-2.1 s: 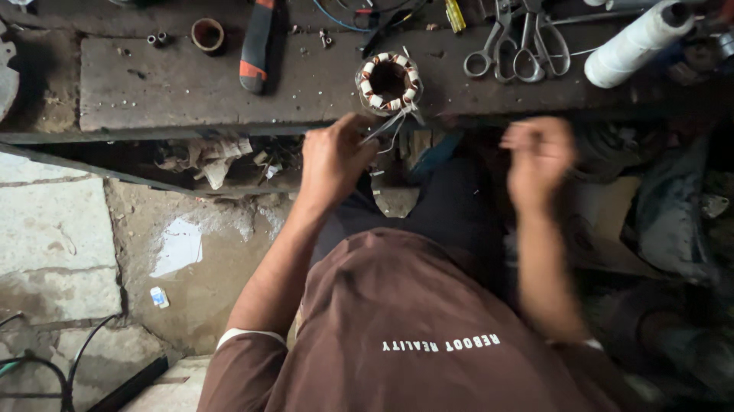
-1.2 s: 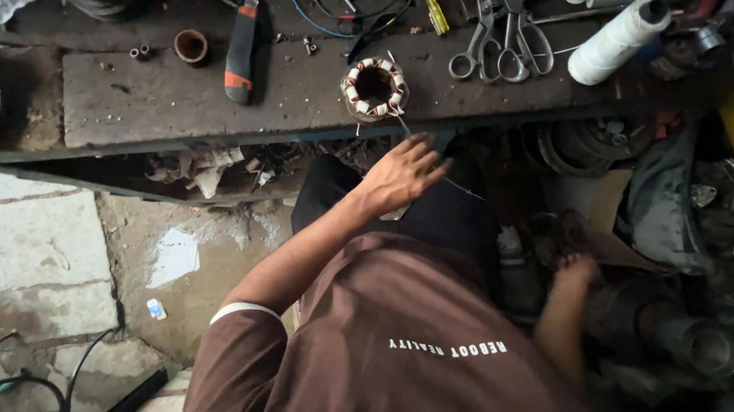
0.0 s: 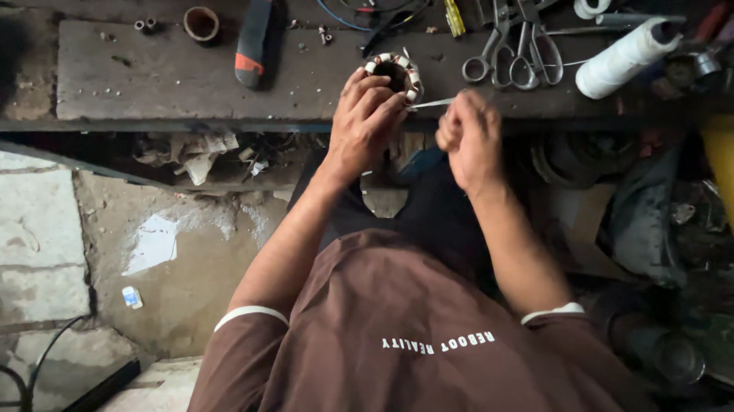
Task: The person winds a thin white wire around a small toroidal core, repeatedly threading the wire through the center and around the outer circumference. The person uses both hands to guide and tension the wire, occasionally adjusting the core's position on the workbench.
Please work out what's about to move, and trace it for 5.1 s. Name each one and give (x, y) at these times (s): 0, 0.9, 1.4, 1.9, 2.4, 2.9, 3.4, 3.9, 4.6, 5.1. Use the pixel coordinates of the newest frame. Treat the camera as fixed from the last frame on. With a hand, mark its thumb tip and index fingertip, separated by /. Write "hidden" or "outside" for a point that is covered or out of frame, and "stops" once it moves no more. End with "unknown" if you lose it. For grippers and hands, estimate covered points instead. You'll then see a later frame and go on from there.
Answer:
thin white wire: (432, 104) (435, 92) (431, 123) (429, 118) (408, 125) (405, 140) stops
left hand: (405, 111)/(404, 96) (400, 109)/(401, 98) (403, 107)/(404, 96) (399, 120)/(400, 84) (398, 126)/(397, 86) (401, 111)/(399, 98) (394, 101)/(387, 93) (399, 96)/(392, 91) (404, 104)/(399, 94) (402, 107)/(397, 99)
right hand: (462, 97)/(461, 124) (497, 44)/(488, 68) (477, 114)/(474, 133) (440, 127)/(452, 130) (411, 105)/(417, 114) (408, 112)/(417, 115) (419, 110)/(421, 111) (419, 112)/(420, 113) stops

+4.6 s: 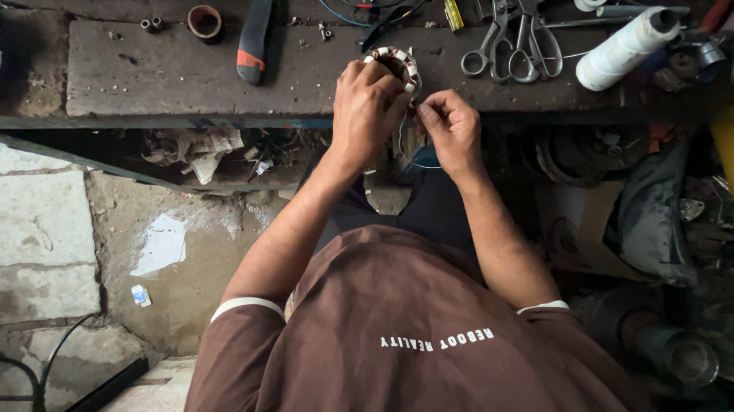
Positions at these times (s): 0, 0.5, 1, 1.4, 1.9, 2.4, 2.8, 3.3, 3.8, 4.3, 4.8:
thin white wire: (400, 135) (401, 136) (401, 136) (402, 134) (401, 125) (403, 131) (401, 124) (400, 131) (402, 139) (402, 139) (404, 109)
left hand: (405, 97)/(400, 88) (403, 101)/(398, 93) (394, 79)/(390, 76) (392, 82)/(387, 81) (402, 104)/(391, 68) (411, 106)/(406, 95) (399, 111)/(397, 98) (399, 108)/(396, 95) (408, 123)/(390, 98) (405, 122)/(407, 94) (397, 110)/(388, 95)
right hand: (421, 108)/(422, 110) (421, 110)/(422, 112) (420, 109)/(420, 110) (397, 87)/(400, 74) (439, 74)/(435, 78) (431, 55)/(429, 62) (399, 58)/(404, 59) (395, 61)/(400, 57) (441, 35)/(439, 29) (441, 55)/(443, 51) (391, 141)/(395, 129)

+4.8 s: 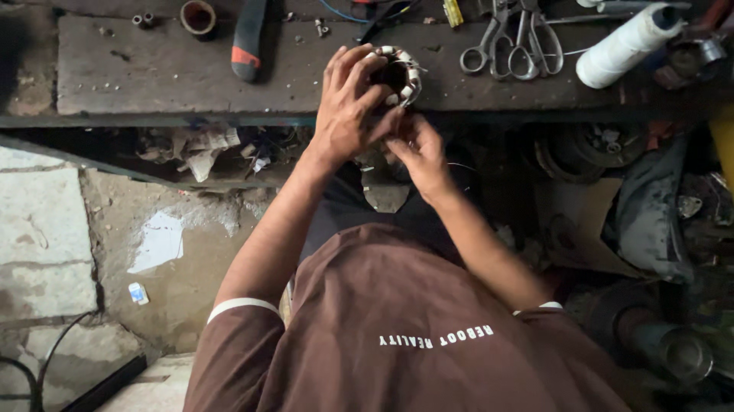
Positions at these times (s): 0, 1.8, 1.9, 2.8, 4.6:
thin white wire: (404, 108) (545, 107) (542, 98) (437, 155) (438, 89)
right hand: (390, 140)/(394, 127) (638, 176)/(628, 178) (623, 173)/(612, 176) (505, 168)/(498, 168) (512, 157)/(516, 146)

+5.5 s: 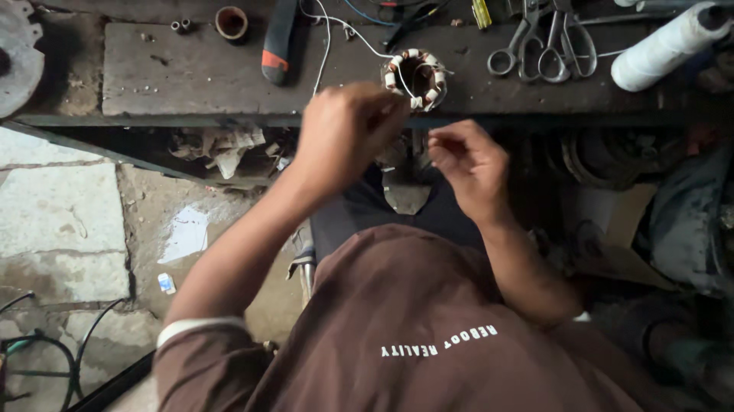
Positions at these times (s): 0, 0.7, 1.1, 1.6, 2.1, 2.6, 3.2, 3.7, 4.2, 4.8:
thin white wire: (350, 30) (350, 30) (348, 26) (348, 26) (352, 21) (336, 8) (521, 161) (483, 152) (467, 134) (491, 154)
left hand: (405, 111)/(402, 100) (378, 67)/(374, 72) (375, 73)/(377, 78) (377, 74)/(382, 79) (406, 81)/(401, 78) (422, 70)/(427, 24) (497, 17)/(491, 23) (453, 19)/(457, 22) (423, 32)/(419, 35) (418, 119)/(423, 78)
right hand: (432, 149)/(434, 135) (462, 167)/(460, 163) (468, 169)/(465, 165) (465, 171)/(463, 167) (455, 135)/(464, 117) (458, 100)/(461, 102) (661, 262)/(650, 266) (539, 177)/(554, 172) (512, 175)/(512, 190) (570, 195)/(565, 206)

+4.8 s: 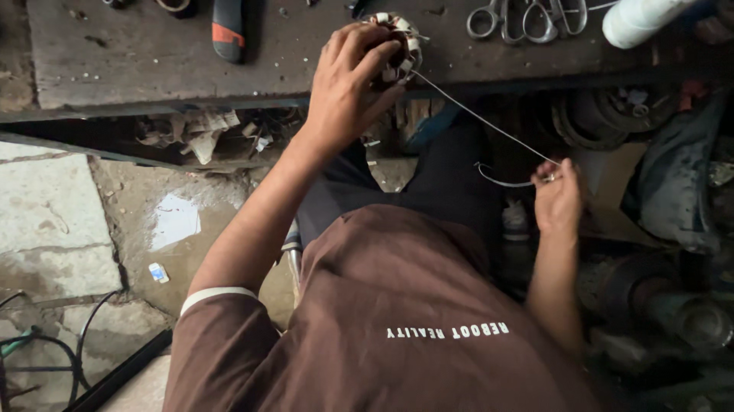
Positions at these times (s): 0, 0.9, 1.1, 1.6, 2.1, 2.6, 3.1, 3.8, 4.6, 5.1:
toroidal core with copper windings: (389, 49) (385, 59) (383, 63) (383, 53) (380, 37) (375, 28) stops
thin white wire: (484, 120) (440, 158) (437, 158) (421, 156) (417, 154) (412, 113) (412, 119) (396, 135) (384, 105) (364, 119)
left hand: (396, 90)/(397, 42) (400, 94)/(366, 13) (393, 105)/(370, 20) (389, 87)/outside (386, 78)/(371, 1) (401, 121)/(380, 62) (422, 205)/(422, 178) (397, 189)/(397, 179) (421, 184)/(415, 148) (322, 135)/(317, 144)
right hand: (569, 160)/(563, 172) (501, 188)/(508, 209) (494, 184)/(499, 204) (443, 180)/(445, 190) (450, 172)/(447, 181) (413, 185)/(411, 176) (425, 190)/(425, 181) (417, 188)/(417, 182) (415, 183)/(413, 177) (440, 162)/(437, 155)

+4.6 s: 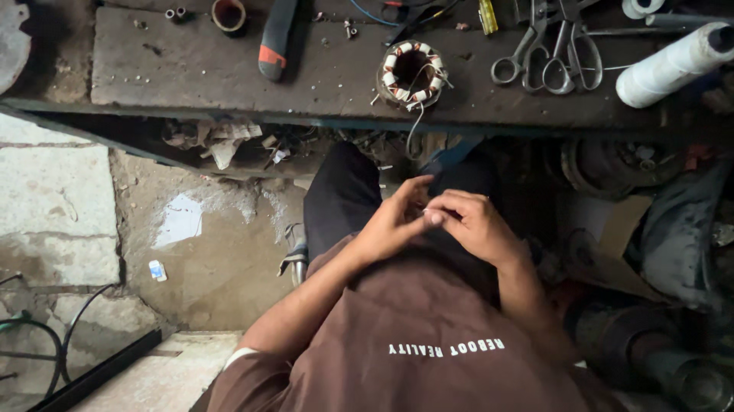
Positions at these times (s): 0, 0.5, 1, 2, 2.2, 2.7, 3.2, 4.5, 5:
thin white wire: (411, 140) (391, 151) (407, 143) (389, 162) (388, 171) (381, 132) (380, 162) (376, 138) (415, 145)
left hand: (439, 218)/(436, 183) (350, 162)/(343, 170) (419, 191)/(424, 179) (388, 62)/(387, 62) (386, 65)/(388, 59) (391, 50)/(400, 56) (388, 55)/(390, 61) (421, 58)/(425, 41) (431, 41)/outside
right hand: (432, 215)/(431, 210) (458, 198)/(456, 191) (441, 187)/(443, 180) (474, 180)/(475, 177) (469, 184)/(471, 180) (469, 186)/(471, 183) (463, 187)/(465, 185) (431, 121)/(441, 97) (465, 98)/(466, 101)

